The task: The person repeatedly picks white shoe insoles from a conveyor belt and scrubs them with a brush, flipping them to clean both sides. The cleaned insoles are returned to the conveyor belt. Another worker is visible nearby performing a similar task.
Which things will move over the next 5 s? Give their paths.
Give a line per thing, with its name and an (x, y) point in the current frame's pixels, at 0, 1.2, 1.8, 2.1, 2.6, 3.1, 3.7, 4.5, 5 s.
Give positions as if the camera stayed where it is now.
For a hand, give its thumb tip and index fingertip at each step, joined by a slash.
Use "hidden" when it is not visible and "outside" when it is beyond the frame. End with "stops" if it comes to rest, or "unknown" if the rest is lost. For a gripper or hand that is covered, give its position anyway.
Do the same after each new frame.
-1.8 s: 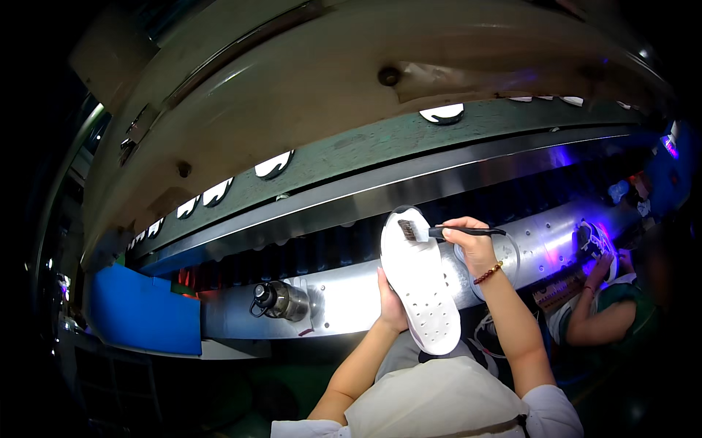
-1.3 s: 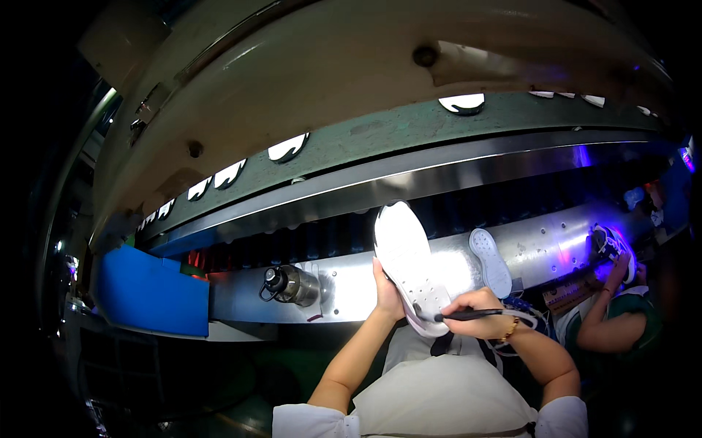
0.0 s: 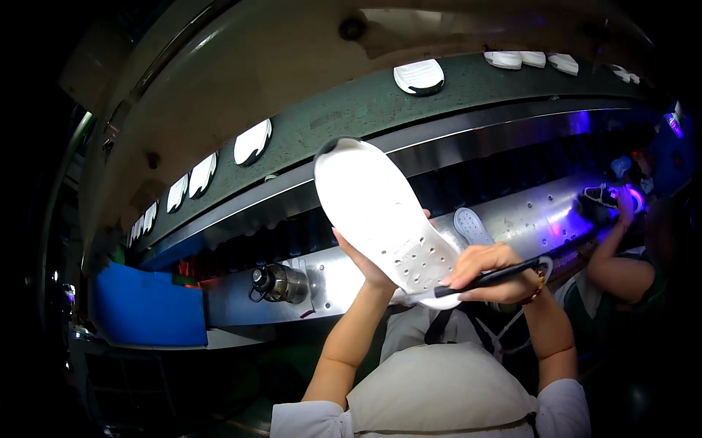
black-handled brush with hose: (461, 287) (475, 275) (476, 276) (480, 280) (483, 266) (498, 281) (482, 306) (478, 274) (470, 258)
white shoe sole with black toe: (388, 224) (376, 176) (447, 196) (452, 231) (442, 253) (406, 234) (407, 235) (393, 206) (420, 166)
left hand: (332, 228)/(394, 192) (345, 215)/(407, 183) (405, 225)/(434, 207) (414, 240)/(439, 232) (408, 238)/(426, 248) (348, 214)/(400, 209) (361, 220)/(414, 201) (336, 202)/(384, 166) (365, 235)/(421, 191)
right hand: (466, 293)/(460, 279) (462, 285)/(459, 270) (479, 278)/(468, 269) (483, 284)/(471, 279) (492, 274)/(482, 267) (501, 286)/(496, 273) (470, 302)/(466, 295) (479, 286)/(474, 271) (477, 268)/(474, 254)

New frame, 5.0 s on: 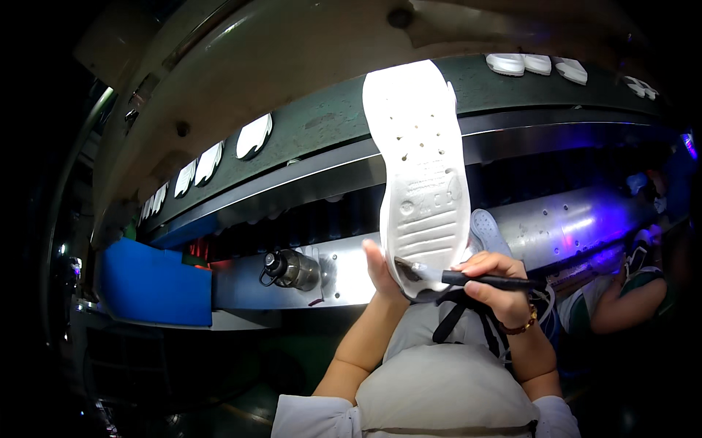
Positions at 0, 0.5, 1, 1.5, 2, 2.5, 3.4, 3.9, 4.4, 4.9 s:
black-handled brush with hose: (463, 278) (484, 287) (488, 296) (494, 278) (513, 251) (524, 253) (478, 228) (498, 202) (521, 255) (564, 262)
white shoe sole with black toe: (421, 175) (427, 170) (481, 221) (470, 246) (455, 247) (444, 240) (457, 225) (454, 230) (455, 231) (442, 92)
left hand: (356, 244)/(421, 200) (378, 228)/(418, 201) (439, 229)/(457, 236) (445, 241)/(449, 251) (425, 239)/(430, 248) (411, 238)/(421, 250) (447, 236)/(454, 239) (438, 233)/(450, 238) (433, 227)/(448, 228) (480, 92)/(495, 100)
right hand: (469, 289)/(467, 275) (476, 295)/(470, 282) (489, 303)/(480, 297) (499, 289)/(488, 285) (516, 268)/(506, 262) (524, 260)/(517, 252) (469, 215)/(472, 230) (498, 184)/(495, 198) (537, 241)/(528, 250) (582, 260)/(574, 261)

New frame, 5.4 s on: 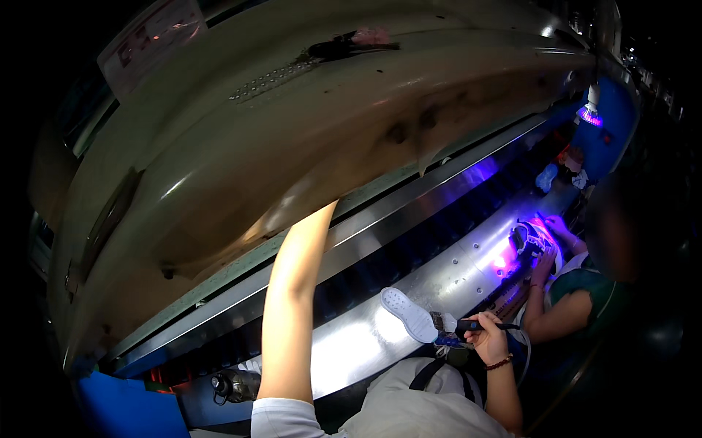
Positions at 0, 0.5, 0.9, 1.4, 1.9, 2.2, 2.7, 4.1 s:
black-handled brush with hose: (466, 324) (463, 321) (451, 312) (445, 302) (379, 316) (348, 317) (358, 328) (386, 364)
white shoe sole with black toe: hidden hidden (399, 186) (340, 281) (347, 349) (350, 346) (341, 353) (273, 344)
left hand: (356, 163)/(351, 134) (426, 152)/(419, 132) (390, 184)/(378, 187) (300, 340)/(332, 306) (310, 342)/(358, 325) (317, 339)/(350, 319) (305, 340)/(348, 321) (234, 345)/(278, 299)
right hand: (482, 314)/(475, 319) (481, 310)/(473, 314) (455, 313)/(453, 307) (449, 301)/(449, 296) (386, 313)/(383, 305) (343, 321)/(342, 313) (355, 337)/(353, 329) (384, 374)/(376, 368)

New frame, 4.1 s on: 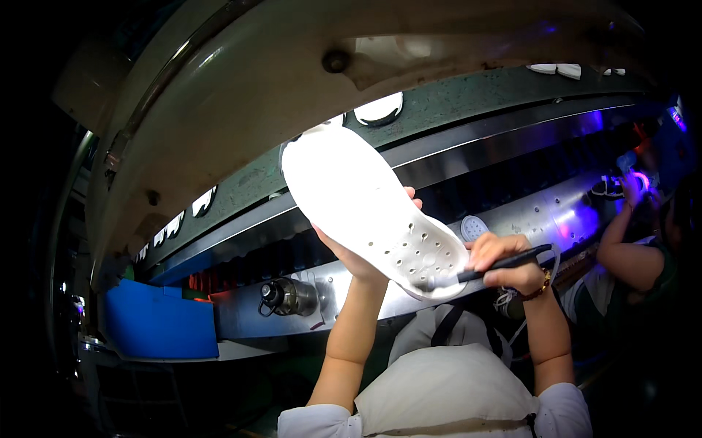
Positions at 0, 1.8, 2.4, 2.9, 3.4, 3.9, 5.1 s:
black-handled brush with hose: (483, 269) (484, 286) (490, 256) (457, 258) (456, 262) (462, 290) (440, 251)
white shoe sole with black toe: (371, 214) (448, 263) (426, 255) (405, 254) (397, 245) (368, 224) (402, 176)
left hand: (311, 225)/(378, 176) (412, 248)/(434, 259) (360, 242)/(391, 252) (359, 236)/(412, 213) (341, 231)/(399, 200) (308, 223)/(363, 181) (347, 241)/(390, 212)
right hand: (477, 283)/(473, 271) (483, 295)/(470, 290) (491, 275)/(485, 266) (458, 263)/(454, 251) (454, 282)/(449, 271) (467, 300)/(457, 285) (444, 265)/(437, 250)

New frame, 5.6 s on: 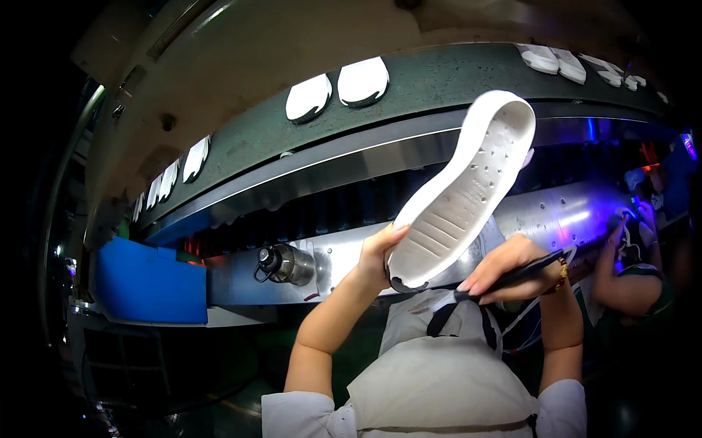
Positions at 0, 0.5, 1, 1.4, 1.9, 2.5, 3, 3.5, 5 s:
black-handled brush with hose: (483, 288) (472, 293) (490, 269) (500, 268) (501, 240) (467, 254) (482, 263) (533, 264) (532, 244)
white shoe sole with black toe: (465, 195) (466, 236) (457, 249) (447, 247) (436, 237) (447, 239) (455, 247) (495, 78) (466, 70)
white shoe sole with black toe: (537, 58) (537, 58) (537, 58) (537, 58) (537, 58) (537, 58) (537, 58) (537, 58) (483, 247)
left hand: (399, 226)/(434, 219) (423, 235)/(437, 243) (418, 245)/(419, 256) (400, 247)/(403, 253) (380, 249)/(396, 252) (408, 242)/(428, 245) (424, 246)/(437, 252) (425, 81)/(467, 75) (434, 222)/(491, 227)
right hand: (484, 301)/(477, 290) (475, 306)/(467, 299) (497, 280)/(487, 274) (504, 279)/(496, 275) (506, 254)/(501, 243) (468, 255)/(465, 248) (470, 263)/(471, 253) (549, 265)/(545, 257) (541, 246)/(539, 236)

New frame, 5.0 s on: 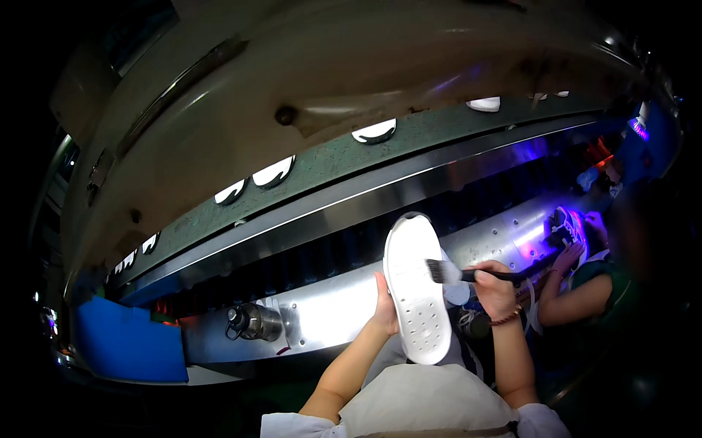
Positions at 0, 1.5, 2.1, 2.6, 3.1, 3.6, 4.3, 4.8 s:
black-handled brush with hose: (469, 275) (417, 313) (434, 322) (438, 325) (414, 333) (440, 333) (438, 335) (457, 324)
white shoe sole with black toe: (417, 288) (389, 289) (348, 264) (341, 259) (343, 250) (358, 240) (425, 288) (403, 302)
left hand: (372, 271)/(429, 266) (333, 275)/(385, 252) (293, 273)/(356, 230) (280, 270)/(347, 224) (314, 290)/(376, 242) (328, 291)/(378, 249) (373, 298)/(400, 298) (362, 289)/(390, 297)
right hand: (480, 275)/(476, 266) (416, 324)/(412, 312) (434, 329)/(427, 321) (442, 331)/(437, 319) (422, 348)/(418, 335) (438, 342)/(431, 330) (451, 347)/(439, 342) (468, 334)/(459, 327)

